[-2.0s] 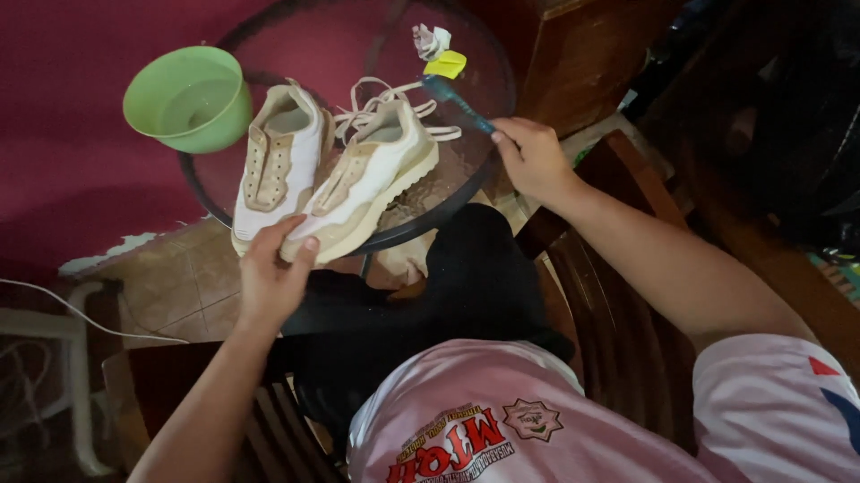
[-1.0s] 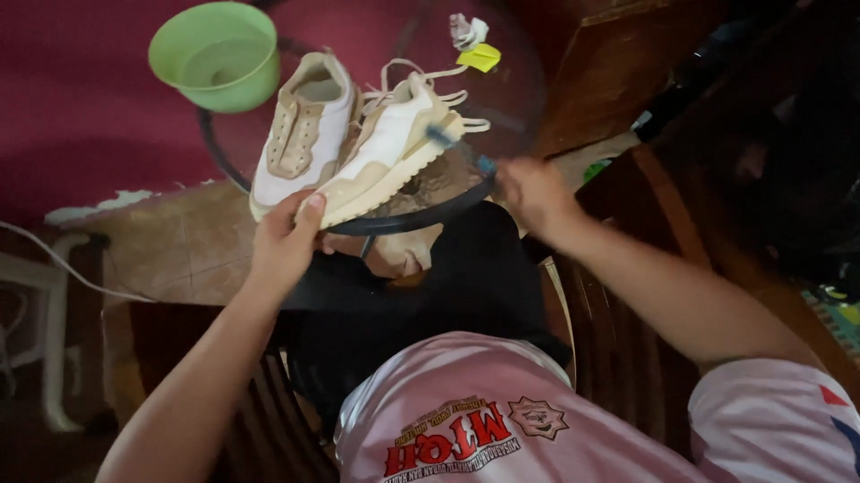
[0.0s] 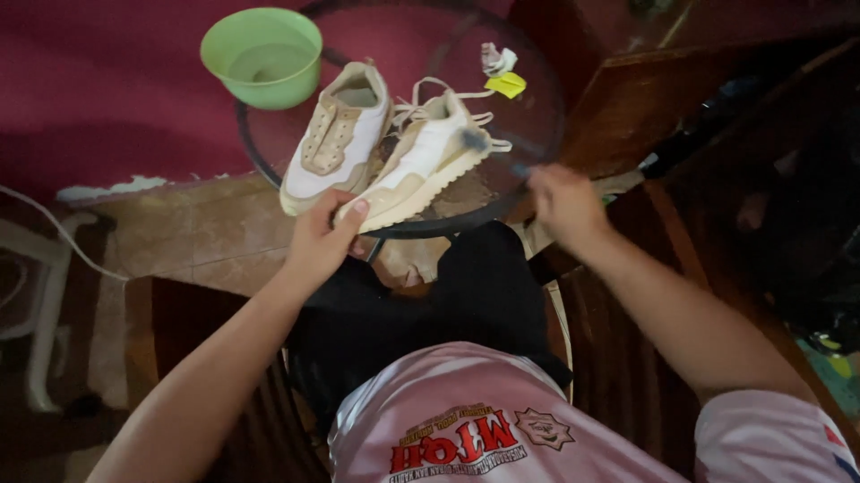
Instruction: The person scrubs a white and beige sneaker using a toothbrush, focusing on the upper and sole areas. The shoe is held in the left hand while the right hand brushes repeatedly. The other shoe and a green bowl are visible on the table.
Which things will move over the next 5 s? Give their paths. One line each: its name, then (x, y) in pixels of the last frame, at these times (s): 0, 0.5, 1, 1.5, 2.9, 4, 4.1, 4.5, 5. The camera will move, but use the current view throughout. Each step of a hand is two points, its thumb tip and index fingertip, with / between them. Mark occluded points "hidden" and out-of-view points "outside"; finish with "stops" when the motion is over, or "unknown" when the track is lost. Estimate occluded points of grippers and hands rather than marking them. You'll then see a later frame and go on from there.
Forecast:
white and beige sneaker: (418, 166) (422, 165) (425, 167) (424, 167) (429, 181) (424, 188) stops
blue toothbrush: (503, 157) (452, 200) (521, 142) (503, 164) (462, 204) (542, 125) (542, 126) (531, 144) (533, 133)
left hand: (361, 203)/(361, 205) (367, 206)/(367, 200) (370, 211)/(367, 205) (370, 211)/(365, 202) (386, 236)/(371, 205) (387, 239)/(358, 193) (391, 242)/(358, 192) (371, 224)/(357, 219) (365, 215)/(362, 209)
right hand: (536, 190)/(532, 190) (496, 213)/(482, 203) (559, 170)/(552, 152) (545, 178)/(540, 172) (508, 212)/(496, 202) (566, 158)/(560, 151) (564, 161)/(560, 151) (557, 168)/(547, 161) (556, 166)/(551, 158)

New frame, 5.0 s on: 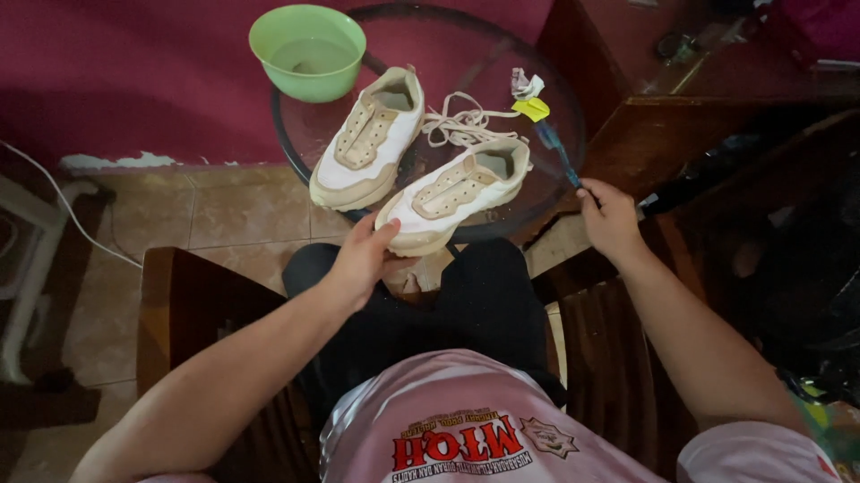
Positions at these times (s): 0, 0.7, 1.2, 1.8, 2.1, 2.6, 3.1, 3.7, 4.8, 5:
white and beige sneaker: (454, 193) (470, 199) (469, 200) (460, 187) (459, 187) (467, 178) (471, 177) (468, 179) (455, 166) (457, 163)
blue toothbrush: (560, 156) (528, 182) (509, 175) (507, 179) (437, 257) (496, 226) (508, 214) (486, 227) (530, 168) (514, 174)
left hand: (400, 212)/(391, 207) (424, 244)/(415, 240) (457, 265)/(422, 226) (436, 248)/(395, 205) (436, 261)/(395, 200) (439, 261)/(403, 192) (427, 273)/(401, 195) (445, 237)/(405, 200) (387, 195)/(386, 206) (397, 198)/(390, 201)
right hand: (580, 189)/(575, 181) (574, 204)/(561, 191) (552, 198)/(535, 184) (558, 201)/(543, 186) (499, 258)/(473, 243) (544, 236)/(527, 229) (553, 217)/(534, 210) (534, 228)/(516, 220) (562, 203)/(554, 186) (547, 197)/(542, 184)

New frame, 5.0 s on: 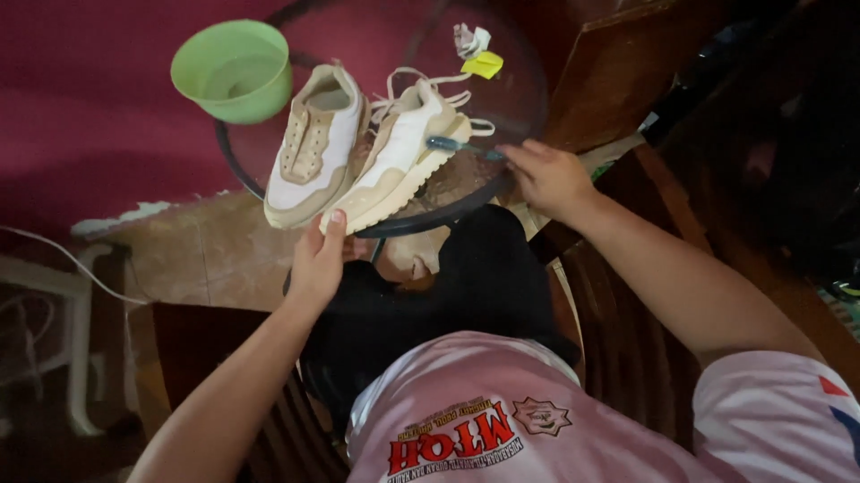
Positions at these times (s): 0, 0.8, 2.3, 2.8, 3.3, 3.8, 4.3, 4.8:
white and beige sneaker: (399, 157) (411, 175) (434, 179) (394, 207) (377, 209) (362, 198) (361, 168) (357, 211)
blue toothbrush: (469, 149) (487, 117) (484, 161) (450, 215) (462, 181) (468, 156) (467, 155) (440, 200)
left hand: (344, 210)/(345, 211) (329, 219)/(357, 215) (476, 223)/(399, 146) (417, 255)/(341, 177) (396, 263)/(297, 200) (361, 258)/(263, 188) (352, 217)/(284, 128) (308, 238)/(270, 200)
right hand: (508, 164)/(501, 152) (474, 148)/(475, 135) (526, 177)/(512, 175) (483, 223)/(474, 214) (491, 202)/(492, 200) (497, 175)/(497, 191) (491, 176)/(483, 176) (474, 209)/(465, 194)

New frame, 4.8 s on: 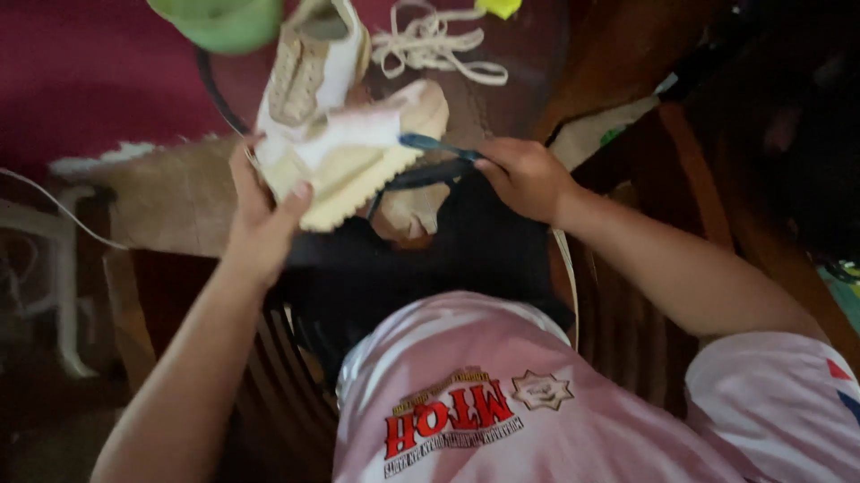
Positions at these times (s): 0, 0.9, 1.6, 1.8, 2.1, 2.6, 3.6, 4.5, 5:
white and beige sneaker: (352, 154) (356, 153) (375, 170) (380, 170) (380, 170) (378, 169) (395, 150) (387, 143) (365, 141)
blue toothbrush: (443, 148) (478, 100) (471, 114) (431, 178) (469, 136) (489, 95) (394, 194) (434, 149) (453, 143)
left hand: (297, 181)/(254, 136) (301, 191)/(261, 145) (346, 220)/(285, 155) (353, 215)/(279, 139) (356, 222)/(298, 149) (346, 214)/(296, 154) (323, 171)/(332, 162) (303, 164)/(346, 177) (277, 158)/(319, 172)
right hand: (479, 160)/(471, 143) (505, 125)/(514, 134) (502, 140)/(508, 137) (470, 184)/(475, 193) (507, 138)/(518, 149) (524, 115)/(517, 115) (445, 210)/(427, 188) (472, 174)/(467, 174) (480, 163)/(488, 162)

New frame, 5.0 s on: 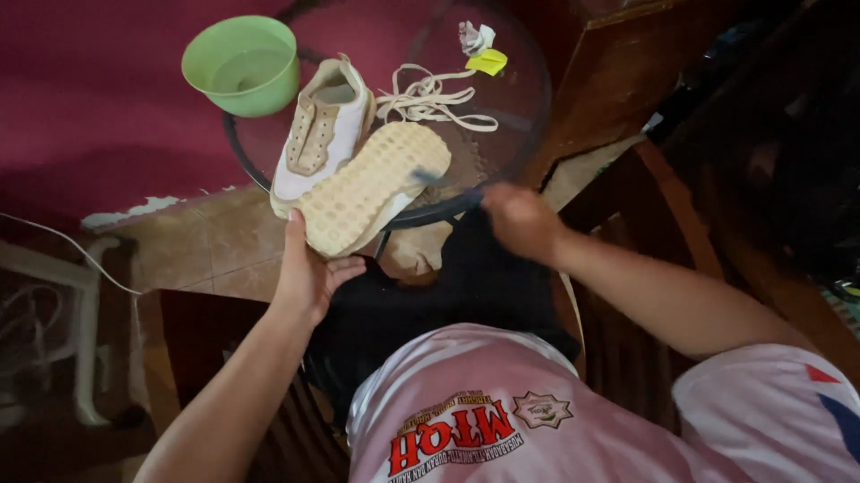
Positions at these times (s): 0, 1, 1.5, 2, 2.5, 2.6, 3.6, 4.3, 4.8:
white and beige sneaker: (370, 188) (381, 190) (365, 187) (388, 193) (405, 200) (405, 196) (418, 204) (419, 201) (410, 191)
blue toothbrush: (450, 186) (465, 141) (467, 139) (456, 189) (490, 132) (476, 143) (447, 173) (513, 117) (477, 134)
left hand: (291, 206)/(328, 217) (305, 205)/(328, 199) (345, 228)/(301, 201) (382, 275)/(327, 198) (405, 296)/(364, 225) (396, 264)/(362, 224) (400, 270)/(424, 253) (396, 272)/(421, 253) (389, 269)/(403, 240)
right hand: (476, 203)/(484, 202) (494, 167)/(496, 177) (495, 168)/(489, 157) (492, 202)/(485, 185) (519, 160)/(521, 167) (511, 163)/(512, 169) (532, 187)/(488, 165) (564, 134)/(549, 125) (518, 155)/(508, 145)

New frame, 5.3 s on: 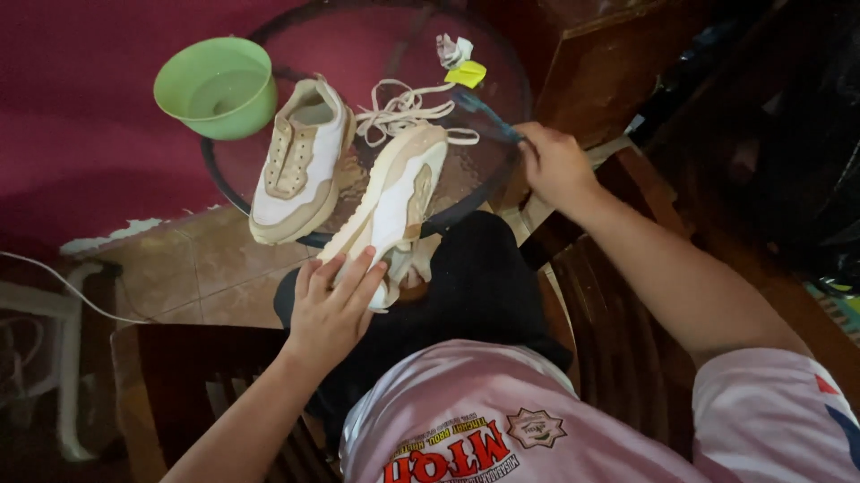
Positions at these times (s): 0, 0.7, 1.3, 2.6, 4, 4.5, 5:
white and beige sneaker: (392, 208) (391, 208) (378, 210) (398, 226) (398, 225) (396, 224) (397, 217)
blue toothbrush: (490, 117) (482, 135) (463, 150) (420, 197) (401, 248) (452, 161) (451, 143)
left hand: (375, 294)/(386, 260) (373, 296)/(378, 259) (376, 282)/(344, 244) (410, 332)/(407, 278) (405, 297)/(345, 228) (402, 289)/(335, 229) (396, 289)/(363, 235)
right hand: (519, 143)/(509, 136) (514, 159)/(511, 156) (496, 178)/(499, 178) (484, 204)/(455, 187) (462, 245)/(438, 243) (515, 168)/(494, 159) (511, 168)/(485, 145)

